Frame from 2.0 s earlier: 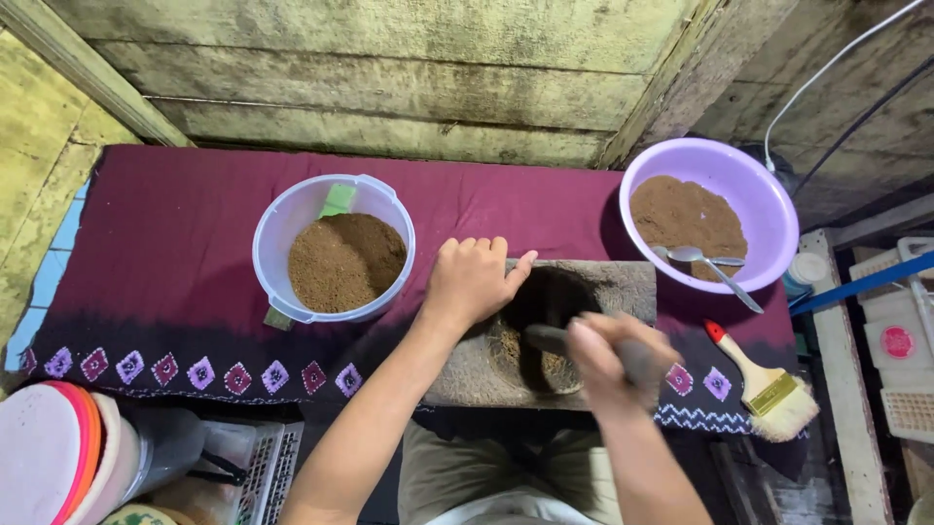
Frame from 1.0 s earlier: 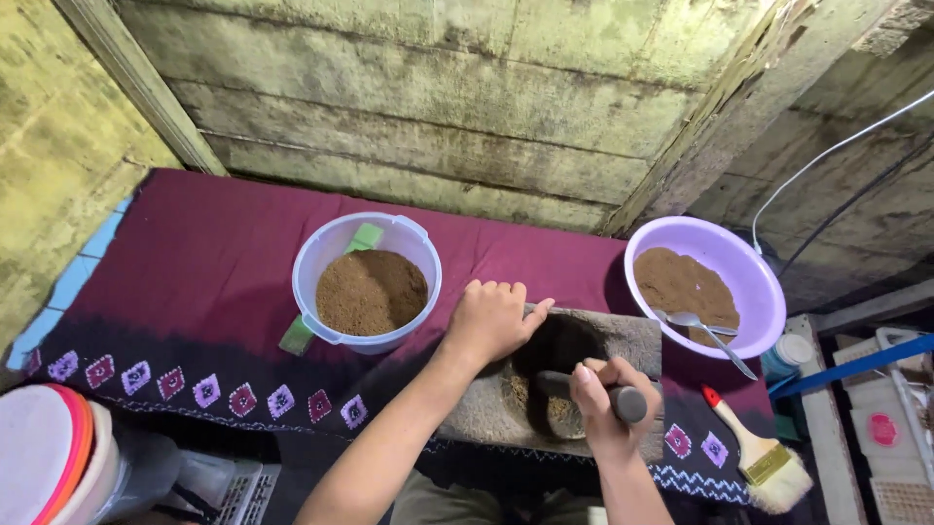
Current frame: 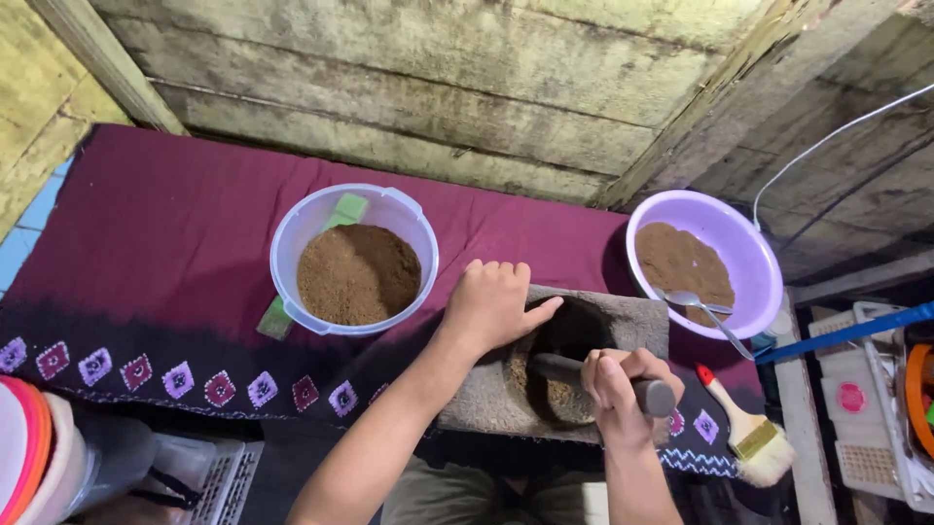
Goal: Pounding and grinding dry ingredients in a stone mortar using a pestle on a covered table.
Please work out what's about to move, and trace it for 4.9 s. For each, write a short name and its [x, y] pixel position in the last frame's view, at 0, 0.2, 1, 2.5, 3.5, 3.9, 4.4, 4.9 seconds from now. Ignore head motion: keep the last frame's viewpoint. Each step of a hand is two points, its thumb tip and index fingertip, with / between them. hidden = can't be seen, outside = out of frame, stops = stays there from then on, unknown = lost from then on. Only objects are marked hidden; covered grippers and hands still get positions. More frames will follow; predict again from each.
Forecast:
dark long pestle: [593, 379] [595, 388] [590, 385] [627, 418] [644, 418] [610, 384] [652, 431] [610, 391]
right hand: [603, 359]/[621, 393] [613, 383]/[631, 416] [591, 364]/[615, 398] [625, 398]/[634, 435] [653, 405]/[689, 446] [576, 362]/[614, 397] [642, 417]/[667, 453] [592, 366]/[626, 404]

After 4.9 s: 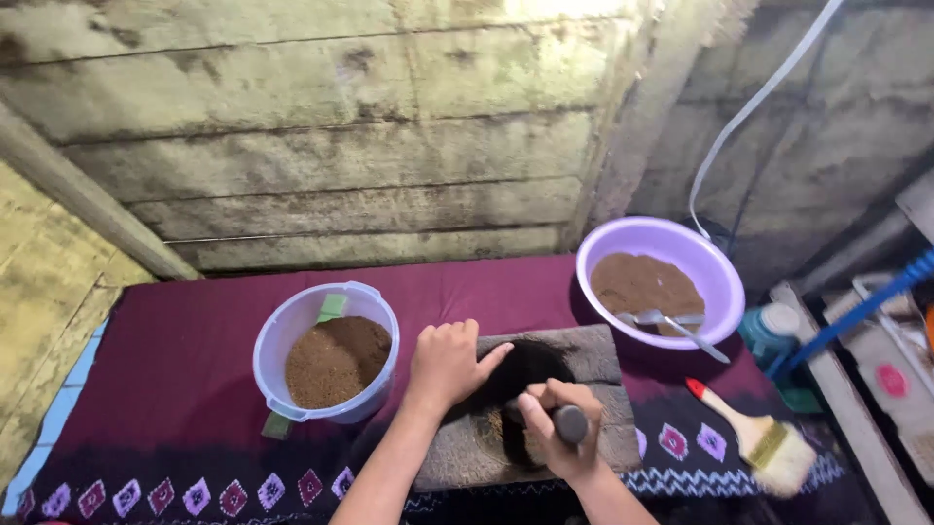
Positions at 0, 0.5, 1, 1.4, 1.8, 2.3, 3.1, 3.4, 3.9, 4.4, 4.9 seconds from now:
dark long pestle: [543, 414] [551, 433] [520, 415] [547, 428] [528, 408] [550, 436] [538, 422] [564, 427] [528, 423] [581, 439] [554, 420]
right hand: [521, 395]/[560, 424] [559, 416]/[588, 445] [509, 394]/[543, 423] [550, 415]/[572, 445] [517, 381]/[551, 411] [573, 435]/[582, 459] [579, 435]/[560, 446] outside/[623, 508] [534, 446]/[531, 452] [640, 496]/[653, 502] [598, 433]/[578, 440]

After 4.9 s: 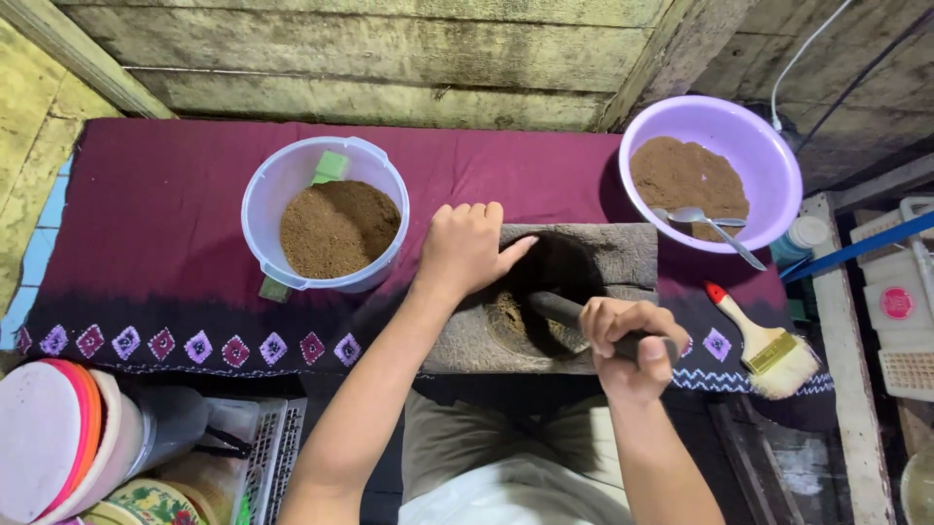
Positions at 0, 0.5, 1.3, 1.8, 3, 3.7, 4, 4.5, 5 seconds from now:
dark long pestle: [591, 322] [612, 338] [590, 343] [576, 317] [579, 299] [560, 325] [564, 349] [554, 333] [561, 370]
right hand: [644, 344]/[612, 345] [716, 424]/[656, 403] [676, 415]/[633, 397] [619, 321]/[596, 331] [625, 267]/[599, 292] [565, 315]/[565, 333] [591, 354]/[582, 360] [581, 340]/[569, 344] [618, 401]/[591, 394]

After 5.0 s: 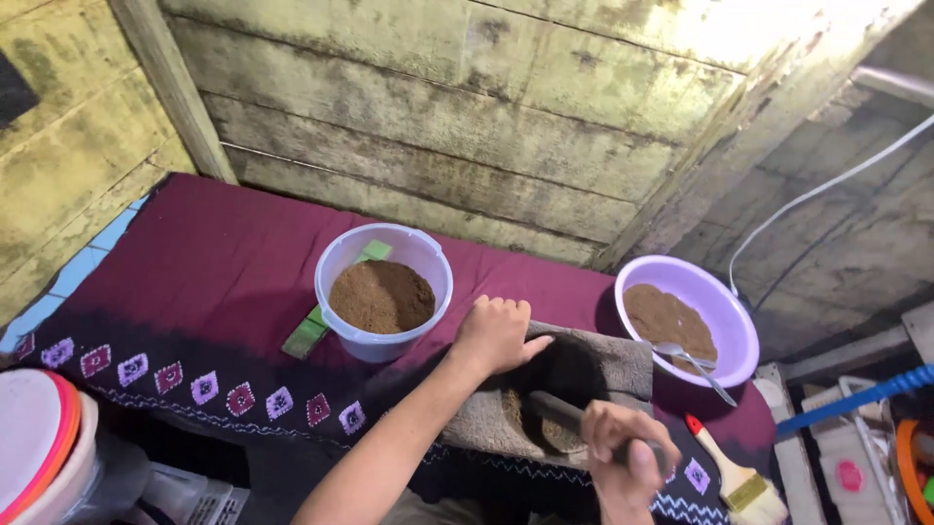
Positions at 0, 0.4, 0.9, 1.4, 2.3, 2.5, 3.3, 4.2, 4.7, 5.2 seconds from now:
dark long pestle: [587, 423] [575, 391] [592, 416] [586, 392] [589, 392] [589, 397] [579, 399] [581, 392] [596, 405] [588, 386]
right hand: [637, 446]/[608, 452] [615, 400]/[599, 401] [630, 434]/[606, 436] [601, 391]/[590, 411] [640, 385]/[664, 427] [598, 378]/[619, 414] [583, 382]/[592, 422] [573, 374]/[588, 416] [614, 401]/[620, 438] [595, 353]/[602, 392]

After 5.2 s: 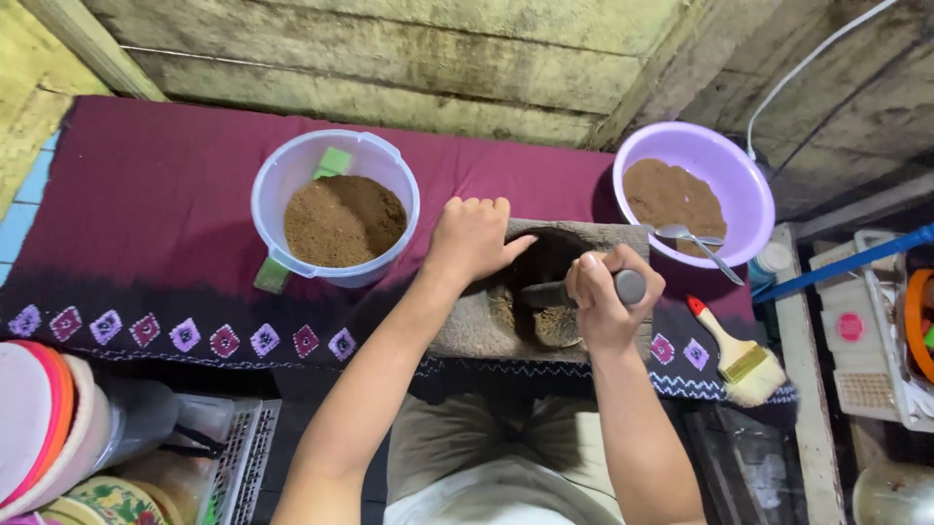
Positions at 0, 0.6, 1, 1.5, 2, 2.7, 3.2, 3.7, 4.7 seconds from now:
dark long pestle: [575, 292] [612, 314] [572, 303] [611, 320] [586, 297] [582, 284] [594, 329] [600, 317] [593, 302]
right hand: [582, 254]/[591, 297] [663, 323]/[683, 353] [587, 276]/[601, 317] [677, 339]/[682, 363] [613, 277]/[624, 314] [605, 255]/[623, 291] [633, 346]/[628, 363] [600, 294]/[626, 329] [598, 290]/[608, 325]

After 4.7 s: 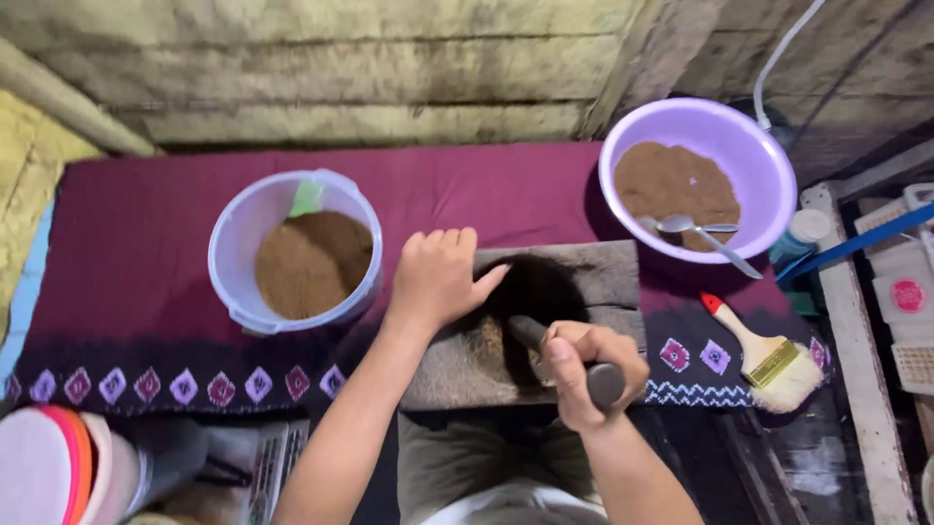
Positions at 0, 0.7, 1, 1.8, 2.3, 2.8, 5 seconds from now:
dark long pestle: [555, 351] [546, 394] [514, 355] [534, 359] [547, 373] [530, 348] [523, 361]
right hand: [557, 340]/[577, 375] [568, 423]/[572, 455] [524, 354]/[541, 392] [545, 346]/[566, 389] [555, 374]/[570, 415] [536, 349]/[556, 390] [546, 364]/[577, 390]

